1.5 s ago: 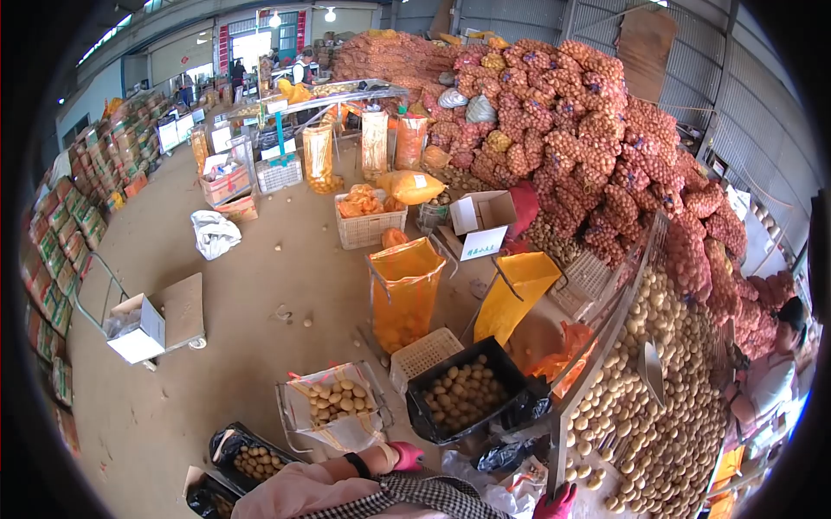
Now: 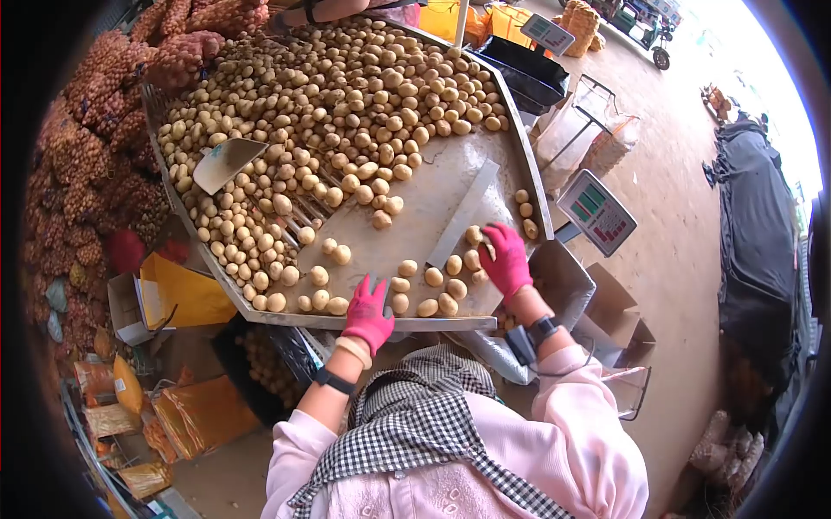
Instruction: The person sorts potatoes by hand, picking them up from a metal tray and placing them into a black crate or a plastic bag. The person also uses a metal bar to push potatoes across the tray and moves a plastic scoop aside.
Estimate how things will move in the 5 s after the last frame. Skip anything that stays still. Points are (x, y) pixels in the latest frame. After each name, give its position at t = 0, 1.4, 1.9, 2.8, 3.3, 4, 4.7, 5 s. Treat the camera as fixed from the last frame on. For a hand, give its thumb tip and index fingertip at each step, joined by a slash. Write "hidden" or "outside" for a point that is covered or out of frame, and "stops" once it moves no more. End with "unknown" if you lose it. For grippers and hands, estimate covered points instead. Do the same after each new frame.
flat metal bar: (464, 214) (464, 214) (464, 214) (469, 209) (506, 252) (491, 266) stops
metal weighing bin: (545, 296) (545, 296) (535, 308) (523, 304) (526, 292) stops
small batch of potatoes: (441, 279) (501, 280) (525, 296) (525, 296) hidden hidden hidden hidden
left hand: (386, 308)/(384, 280) (502, 292)/(498, 286) (474, 285)/(468, 255) (455, 265)/(449, 229) (489, 310)/(492, 273) (231, 266)/(223, 255) (319, 107)/(307, 102) (326, 86)/(311, 87)
right hand: (480, 248)/(485, 228) (484, 247)/(478, 227) (569, 309)/(590, 308) (552, 316)/(562, 307) (509, 258)/(519, 231) (458, 213)/(460, 190) (333, 95)/(335, 80) (330, 93)/(340, 80)

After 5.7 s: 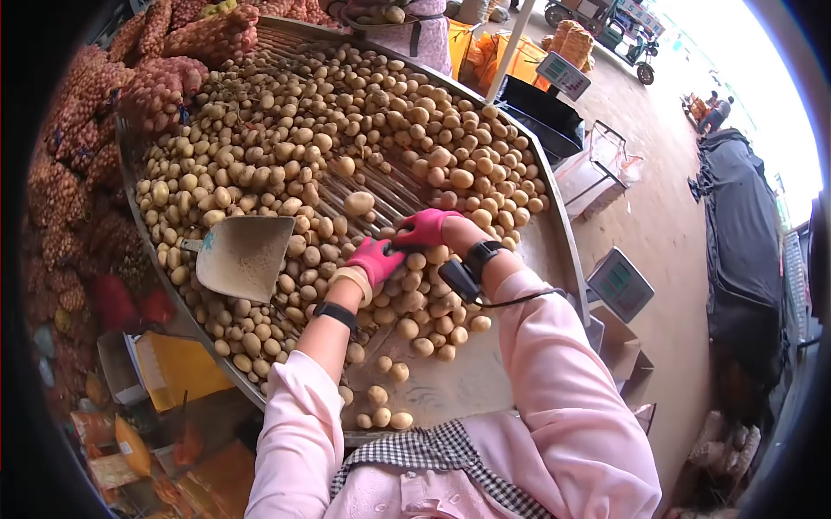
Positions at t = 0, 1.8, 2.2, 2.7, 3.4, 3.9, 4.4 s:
heap of potatoes: (422, 296) (412, 392) (412, 392) (412, 392) hidden hidden hidden
handful of blemished potatoes: hidden hidden hidden hidden hidden (376, 353) (348, 349)
left hand: (401, 253)/(392, 246) (292, 388)/(297, 376) (146, 431)/(146, 407) (246, 411)/(247, 393) (374, 351)/(387, 340) (358, 341)/(376, 331) (326, 343)/(348, 327)
right hand: (393, 246)/(405, 231) (364, 388)/(346, 358) (391, 380)/(379, 359) (407, 339)/(415, 310) (421, 320)/(419, 295) (417, 275)/(410, 258) (402, 280)/(404, 274)

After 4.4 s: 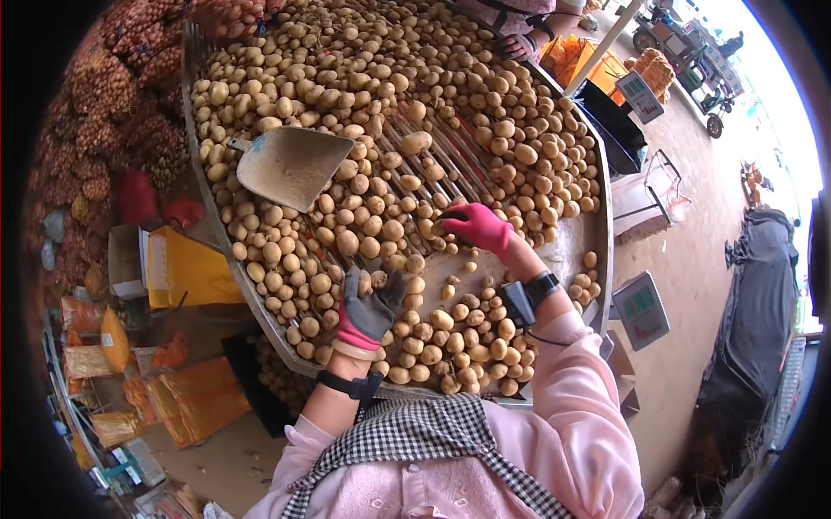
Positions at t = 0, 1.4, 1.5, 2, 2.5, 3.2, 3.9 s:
handful of blemished potatoes: (373, 282) (366, 316) (358, 324) (371, 342) (397, 342) (384, 333) (395, 335)
left hand: (352, 269)/(379, 259) (352, 300)/(375, 290) (344, 309)/(368, 299) (341, 331)/(368, 323) (371, 322)/(398, 318) (362, 318)/(387, 305) (371, 318)/(403, 307)
right hand: (448, 227)/(450, 223) (469, 315)/(468, 291) (458, 321)/(458, 300) (416, 344)/(418, 324) (481, 312)/(484, 292) (468, 339)/(473, 321) (578, 296)/(589, 289)

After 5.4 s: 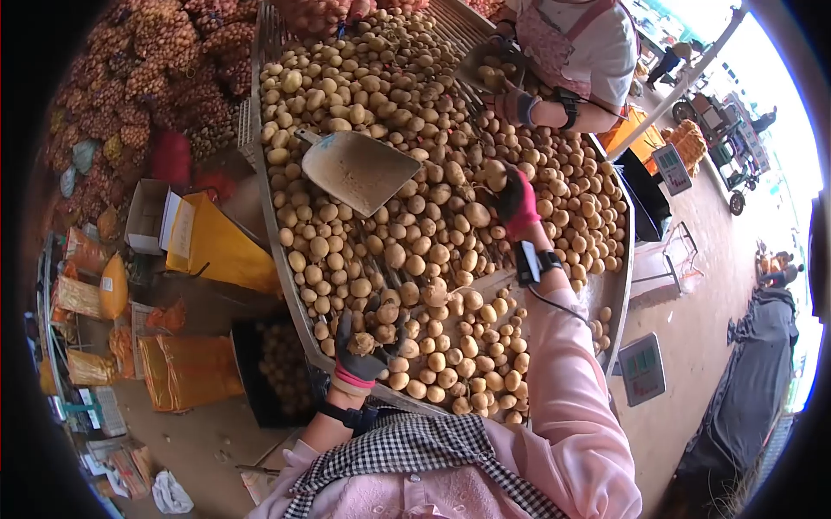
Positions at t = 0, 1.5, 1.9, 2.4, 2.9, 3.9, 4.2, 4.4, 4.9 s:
large oval potato: hidden (343, 342) (339, 360) (296, 368) (259, 396) (281, 403) (273, 388) (275, 386) (340, 360)
oval potato: (495, 175) (401, 320) (396, 335) (401, 331) (342, 344) hidden hidden hidden hidden
left hand: (351, 316)/(380, 301) (367, 352)/(352, 326) (320, 343)/(345, 338) (274, 358)/(295, 347) (244, 396)/(247, 384) (261, 390)/(278, 379) (256, 388)/(266, 374) (259, 384)/(269, 371) (334, 351)/(346, 339)
right hand: (486, 184)/(489, 166) (392, 330)/(393, 302) (385, 349)/(388, 320) (390, 345)/(392, 312) (336, 358)/(335, 328) (300, 373)/(293, 359) (355, 345)/(350, 340) (383, 354)/(380, 347) (396, 278)/(385, 245)

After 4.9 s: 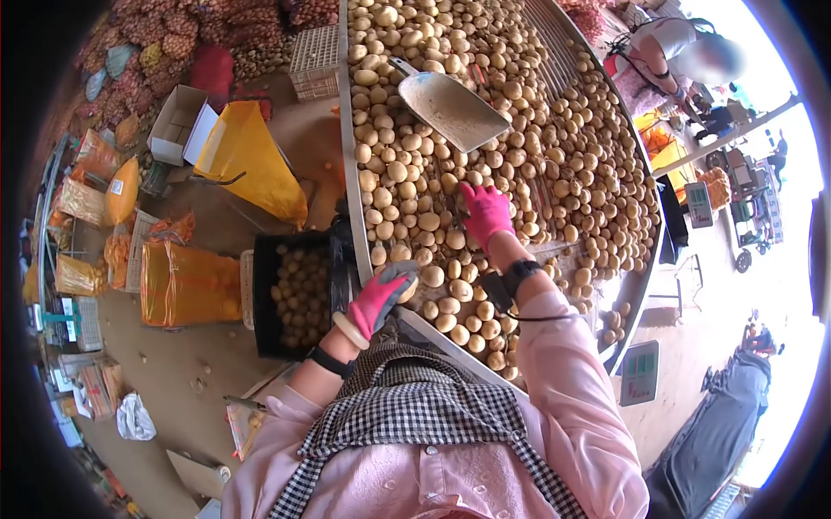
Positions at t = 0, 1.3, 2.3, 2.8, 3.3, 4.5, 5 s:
large oval potato: (405, 287) (390, 276) (366, 295) (383, 299) (356, 370) (266, 470) (246, 468)
round blemished potato: hidden hidden (384, 314) (408, 313) (374, 353) (253, 468) hidden
yellow potato: hidden hidden hidden (441, 317) (418, 308) hidden (253, 447)
left hand: (405, 275)/(414, 266) (388, 271)/(396, 259) (354, 289)/(379, 282) (378, 290)/(395, 277) (361, 347)/(352, 331) (251, 475)/(250, 460) (245, 471)/(239, 460)
right hand: (468, 220)/(466, 187) (475, 307)/(473, 279) (444, 301)/(441, 285) (432, 306)/(417, 281) (427, 304)/(409, 289) (238, 460)/(224, 441) (242, 447)/(242, 439)

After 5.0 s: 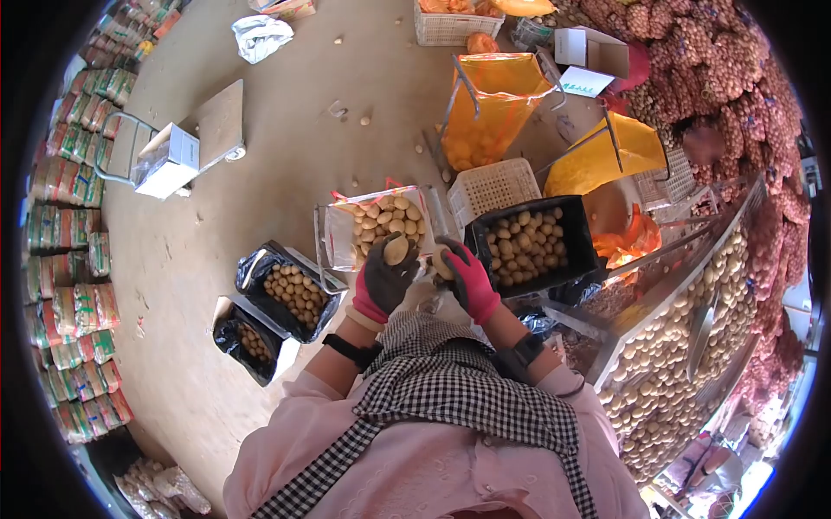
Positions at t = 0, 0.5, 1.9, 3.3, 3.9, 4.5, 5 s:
large oval potato: (396, 250) (447, 270) hidden hidden hidden hidden hidden
handful of small potatoes: hidden hidden (624, 421) (648, 352) hidden hidden hidden
left hand: (393, 252)/(401, 237) (440, 272)/(450, 258) (632, 411)/(628, 412) (660, 330)/(661, 344) (664, 368)/(656, 381) (638, 405)/(633, 420) (634, 423)/(630, 425)
right hand: (445, 250)/(436, 240) (492, 287)/(495, 274) (617, 436)/(626, 433) (603, 453)/(619, 450) (625, 436)/(634, 438) (632, 431)/(641, 431) (620, 452)/(621, 454)

